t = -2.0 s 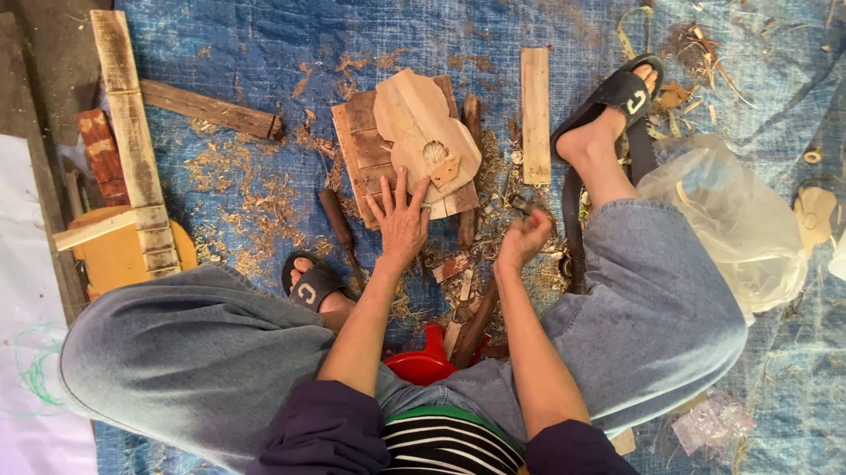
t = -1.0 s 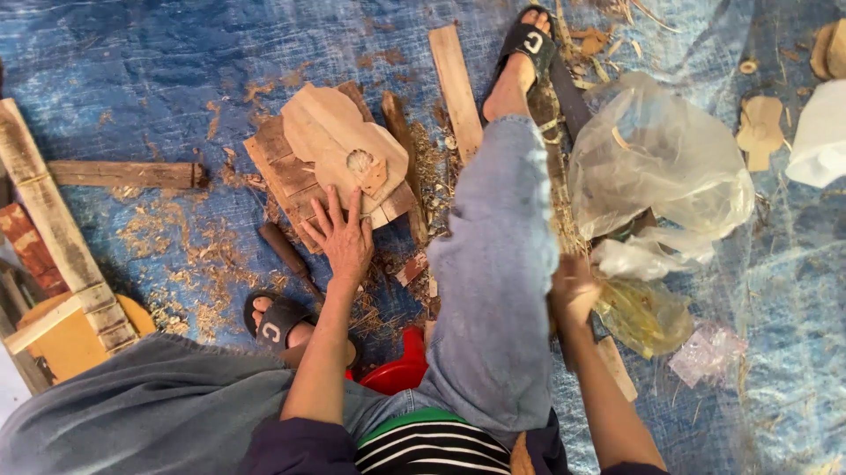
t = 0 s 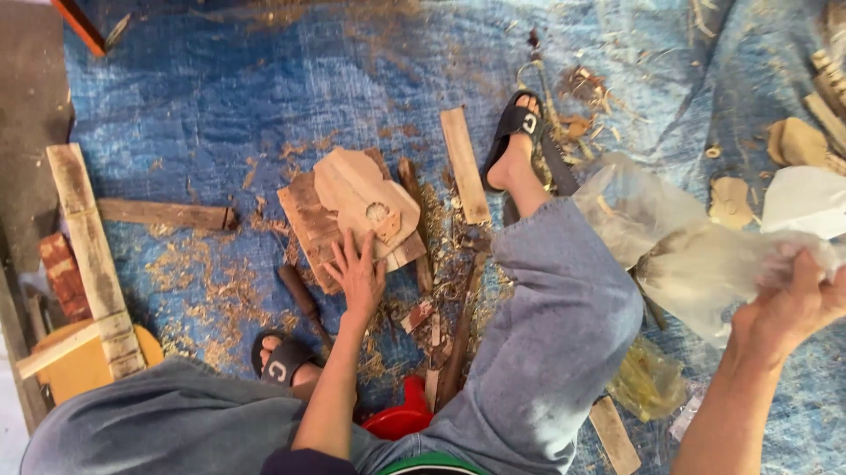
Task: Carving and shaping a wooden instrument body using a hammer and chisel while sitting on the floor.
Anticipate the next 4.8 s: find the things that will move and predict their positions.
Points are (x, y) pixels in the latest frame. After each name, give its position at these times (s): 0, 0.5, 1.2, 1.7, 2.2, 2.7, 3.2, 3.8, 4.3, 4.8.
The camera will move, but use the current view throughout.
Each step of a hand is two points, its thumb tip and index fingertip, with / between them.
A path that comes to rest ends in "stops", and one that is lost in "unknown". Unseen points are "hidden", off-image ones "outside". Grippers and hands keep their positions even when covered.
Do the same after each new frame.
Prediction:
small clear plastic bag of nails: (720, 270) (515, 198) (406, 259) (397, 244) (400, 245) (398, 235) (462, 244) (430, 258) (411, 255) (410, 259)
left hand: (381, 262)/(370, 232) (397, 204)/(401, 184) (390, 185)/(394, 177) (351, 223)/(361, 194) (342, 235)/(351, 186) (373, 227)/(384, 180) (492, 299)/(540, 256) (385, 260)/(405, 214) (353, 247)/(362, 199) (345, 260)/(357, 209)
right hand: (803, 255)/(810, 254) (537, 180)/(546, 163) (418, 254)/(409, 253) (422, 287)/(412, 277) (389, 207)/(378, 204) (382, 207)/(392, 212) (406, 201)/(415, 203) (420, 201)/(421, 206) (416, 212)/(412, 221) (413, 224)/(407, 225)

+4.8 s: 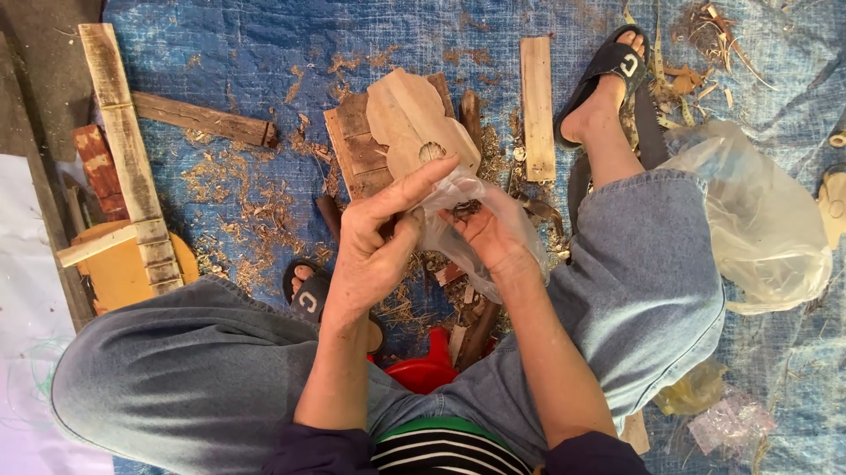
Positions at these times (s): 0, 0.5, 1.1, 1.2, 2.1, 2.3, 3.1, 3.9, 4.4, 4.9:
left hand: (414, 221)/(443, 166) (413, 233)/(446, 175) (409, 232)/(445, 174) (408, 232)/(445, 174) (406, 238)/(444, 185) (407, 239)/(445, 185) (407, 239)/(446, 183) (402, 235)/(442, 183) stops
right hand: (480, 183)/(471, 182) (469, 197)/(466, 183) (472, 190)/(466, 182) (474, 185)/(463, 179) (469, 191)/(459, 177) (466, 190)/(455, 177) (472, 188)/(461, 181) (468, 211)/(462, 196) (474, 203)/(462, 191) (473, 205)/(463, 188)

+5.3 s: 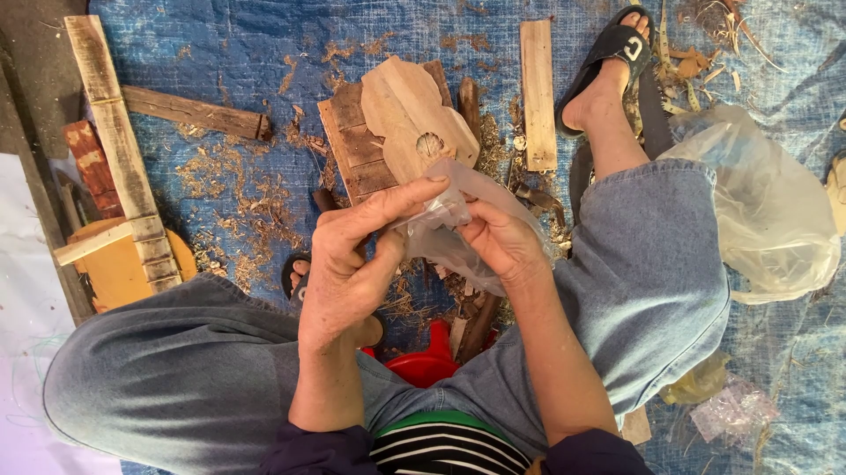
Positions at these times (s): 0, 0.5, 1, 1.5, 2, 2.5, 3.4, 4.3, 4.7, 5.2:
small clear plastic bag of nails: (471, 224) (471, 222) (470, 223) (471, 227) (471, 226) (496, 211) (721, 367) (701, 388) stops
small metal nail: hidden hidden hidden hidden hidden hidden hidden hidden (582, 288) (465, 229)
left hand: (396, 236)/(438, 185) (397, 236)/(439, 185) (396, 234)/(438, 187) (397, 236)/(440, 186) (399, 247)/(436, 190) (423, 231)/(457, 180) (722, 324)/(740, 317) (682, 317)/(685, 309) (581, 287)/(581, 282) (456, 227)/(455, 222)
right hand: (467, 212)/(463, 183) (463, 220)/(463, 180) (471, 207)/(460, 181) (458, 201)/(452, 174) (471, 198)/(462, 183) (521, 183)/(523, 185) (750, 344)/(766, 335) (724, 310)/(760, 247) (610, 274)/(585, 256) (493, 238)/(489, 225)

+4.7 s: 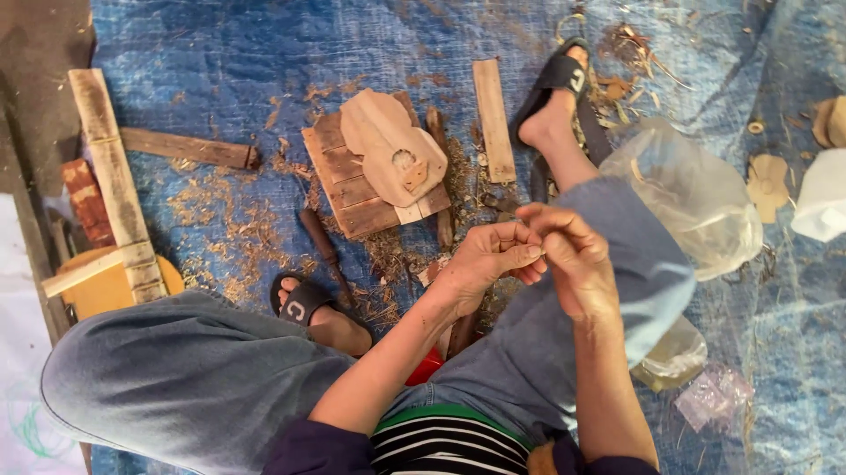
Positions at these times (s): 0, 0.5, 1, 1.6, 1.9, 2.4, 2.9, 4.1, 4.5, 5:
claw hammer with wooden handle: (471, 317) (471, 317) (472, 270) (473, 269) (473, 268) (476, 266) (478, 267) (478, 249) stops
small metal nail: (542, 253) (440, 223) (378, 205) (373, 202) (384, 195) (396, 182) (392, 180) (393, 199) (398, 197) (400, 198)
left hand: (541, 250)/(542, 249) (434, 227)/(433, 223) (381, 203)/(373, 202) (379, 204)/(370, 195) (388, 192)/(384, 191) (397, 183)/(395, 179) (395, 180)/(392, 177) (400, 200)/(398, 198) stops
right hand: (562, 234)/(542, 226) (468, 236)/(465, 226) (476, 255)/(494, 258) (476, 258)/(484, 255) (475, 259)/(482, 256) (478, 257)/(483, 256) (481, 259)/(485, 259) (472, 244)/(481, 242) stops

